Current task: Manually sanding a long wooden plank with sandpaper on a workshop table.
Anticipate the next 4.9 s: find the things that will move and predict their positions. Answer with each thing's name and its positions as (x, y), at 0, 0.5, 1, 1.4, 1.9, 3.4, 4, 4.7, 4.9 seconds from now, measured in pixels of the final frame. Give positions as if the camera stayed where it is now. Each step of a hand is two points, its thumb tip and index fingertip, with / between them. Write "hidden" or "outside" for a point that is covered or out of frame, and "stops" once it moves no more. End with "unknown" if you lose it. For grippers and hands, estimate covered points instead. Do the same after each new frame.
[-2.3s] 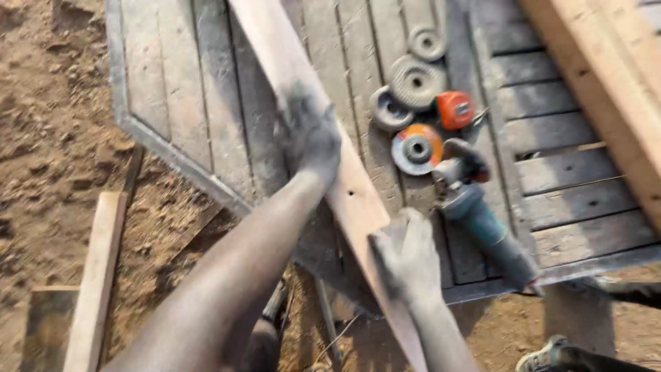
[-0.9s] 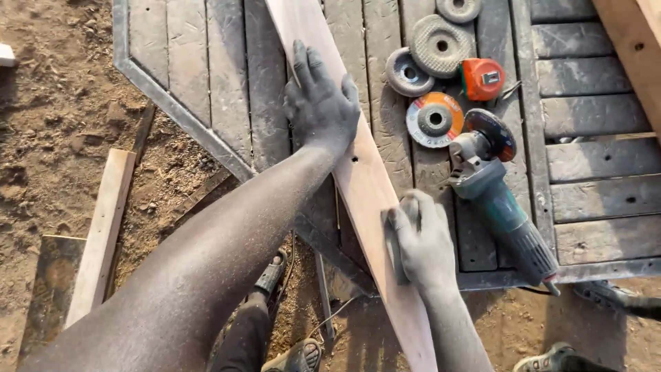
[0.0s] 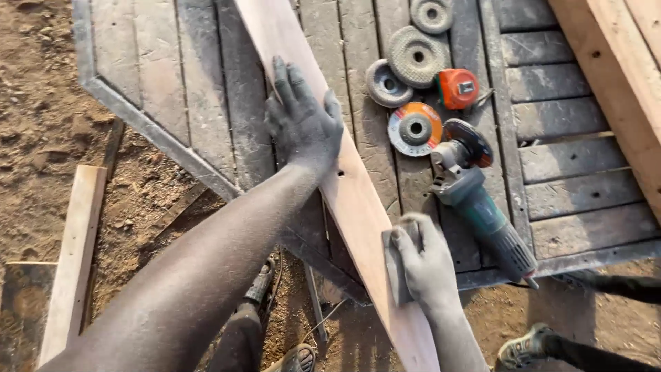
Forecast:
long pale wooden plank: (339, 170) (340, 175) (332, 160) (343, 161) (369, 224) (375, 237) (377, 237) (375, 244) (377, 245)
gray folded sandpaper: (400, 265) (396, 284) (375, 234) (436, 344) (438, 332) (427, 317) outside (459, 351) outside
left hand: (331, 94)/(291, 63) (332, 93)/(293, 64) (334, 96)/(297, 65) (370, 173)/(332, 144) (373, 182)/(335, 152) (377, 182)/(339, 157) (377, 183)/(339, 152) (372, 179)/(332, 152) (373, 200)/(337, 176)
right hand: (401, 232)/(401, 222) (399, 252)/(404, 236) (379, 214)/(395, 200) (435, 315)/(439, 298) (440, 308)/(448, 291) (416, 279)/(432, 285) (449, 347)/(463, 352) (452, 323)/(464, 333) (454, 360)/(463, 364)

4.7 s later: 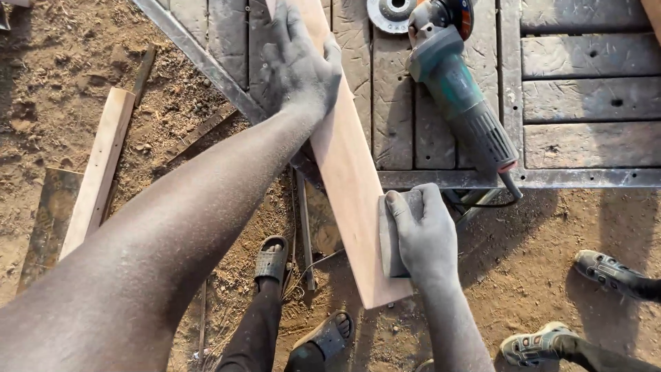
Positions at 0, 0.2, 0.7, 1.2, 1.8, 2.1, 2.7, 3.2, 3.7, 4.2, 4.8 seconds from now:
long pale wooden plank: (333, 129) (330, 120) (334, 128) (340, 136) (343, 141) (341, 136) (320, 78) outside outside stops
gray folded sandpaper: (398, 234) (390, 282) (394, 289) (388, 246) (386, 304) (373, 277) (371, 251) (365, 158) outside outside outside
left hand: (328, 41)/(287, 4) (325, 59)/(286, 23) (340, 98)/(298, 64) (346, 97)/(303, 62) (343, 95)/(303, 63) (345, 95)/(303, 63) (327, 92)/(302, 60) (307, 92)/(292, 79) outside outside outside
right hand: (393, 200)/(407, 218) (388, 239)/(400, 249) (388, 242)/(399, 248) (388, 217)/(399, 224) (374, 260)/(410, 243) (362, 240)/(390, 223) (373, 226)/(406, 191) (342, 154)/(351, 156) outside outside outside

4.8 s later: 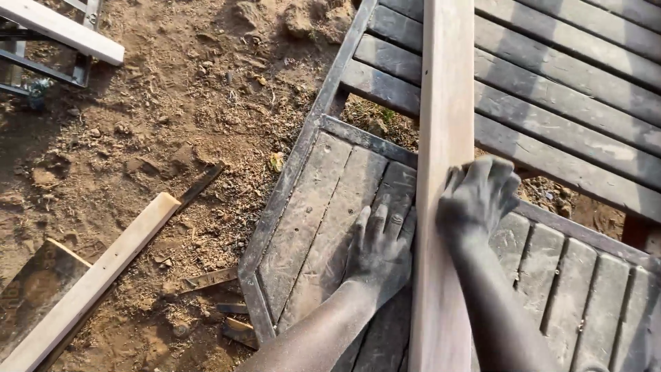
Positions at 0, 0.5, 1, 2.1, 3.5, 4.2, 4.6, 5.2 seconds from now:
long pale wooden plank: (446, 176) (446, 176) (446, 176) (446, 176) outside outside outside outside
gray folded sandpaper: (470, 186) (456, 241) outside outside outside outside outside outside
left hand: (405, 229)/(410, 208) (403, 238)/(409, 211) (402, 237)/(412, 209) (402, 324)/(379, 291) outside outside outside outside
right hand: (460, 177)/(468, 182) (439, 228)/(472, 196) (442, 349)/(476, 317) outside outside outside outside outside

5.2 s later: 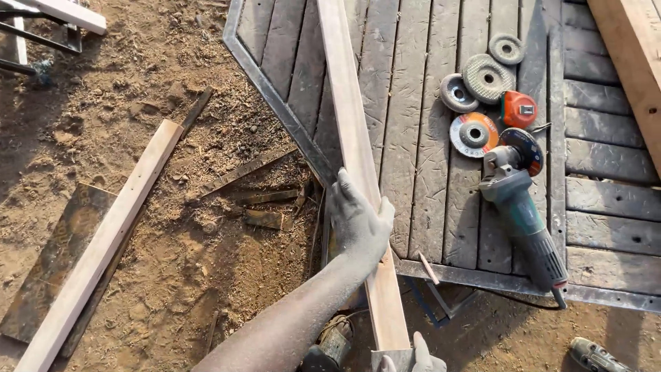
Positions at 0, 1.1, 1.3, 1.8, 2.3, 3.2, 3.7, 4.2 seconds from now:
long pale wooden plank: (359, 165) (374, 219) (375, 213) (373, 201) (372, 198) (372, 203) (379, 200) (372, 201)
gray folded sandpaper: (393, 361) (408, 356) (411, 354) (396, 292) (388, 277) (383, 309) (386, 303) (391, 339)
left hand: (384, 200)/(340, 172) (381, 169)/(338, 138) (384, 105)/(339, 97) (373, 154)/(357, 161) (376, 153)/(357, 157) (368, 153)/(354, 160) (398, 151)/(345, 135) (386, 156)/(346, 137)

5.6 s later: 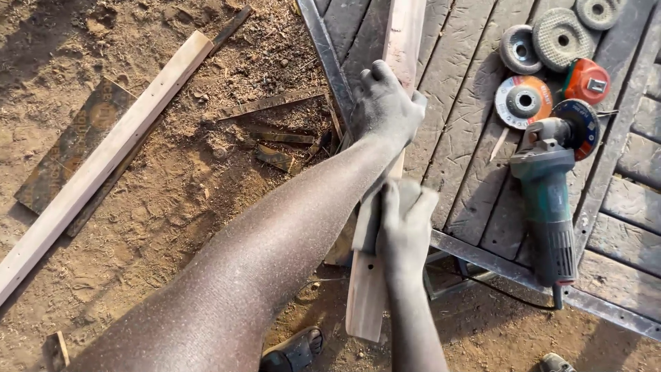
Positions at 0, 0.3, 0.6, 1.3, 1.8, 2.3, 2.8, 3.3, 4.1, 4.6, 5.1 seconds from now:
long pale wooden plank: (390, 150) (398, 137) (404, 132) (406, 134) (405, 90) stops
gray folded sandpaper: (378, 215) (373, 248) (375, 244) (389, 229) (388, 204) (393, 159) (403, 118) (402, 119) (403, 102) (403, 101) (416, 52)
left hand: (415, 93)/(386, 77) (415, 95)/(380, 74) (419, 93)/(386, 79) (376, 220)/(363, 237) (378, 173)/(367, 203) (385, 134)/(372, 161) (399, 105)/(374, 122) (398, 103)/(367, 98) (381, 86)/(357, 89) (395, 85)/(372, 87) (406, 35)/(380, 45)
right hand: (392, 187)/(406, 199) (385, 219)/(398, 227) (387, 216)/(405, 218) (395, 217)/(415, 223) (386, 184)/(417, 185) (397, 162)/(415, 160) (413, 121)/(423, 139) (411, 112)/(424, 129) (393, 92)/(416, 102) (406, 80)/(424, 103) (418, 46)/(435, 62)

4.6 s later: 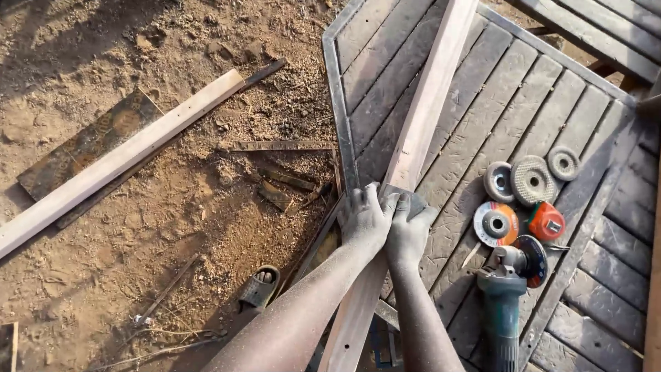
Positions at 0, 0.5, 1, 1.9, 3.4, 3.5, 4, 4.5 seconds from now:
gray folded sandpaper: (399, 207) (416, 169) (403, 199) (395, 234) (363, 322) (354, 351) (396, 196) (410, 153)
left hand: (394, 195)/(376, 188) (410, 161)/(390, 155) (402, 189)/(386, 173) (388, 229)/(366, 213) (348, 319)/(333, 289) (342, 338)/(333, 308) (389, 189)/(371, 175) (404, 141)/(387, 152)
right hand: (404, 194)/(415, 211) (419, 165)/(431, 177) (412, 186)/(418, 199) (398, 230)/(407, 235) (361, 311)/(378, 313) (353, 335)/(368, 337) (399, 190)/(411, 202) (410, 141)/(423, 159)

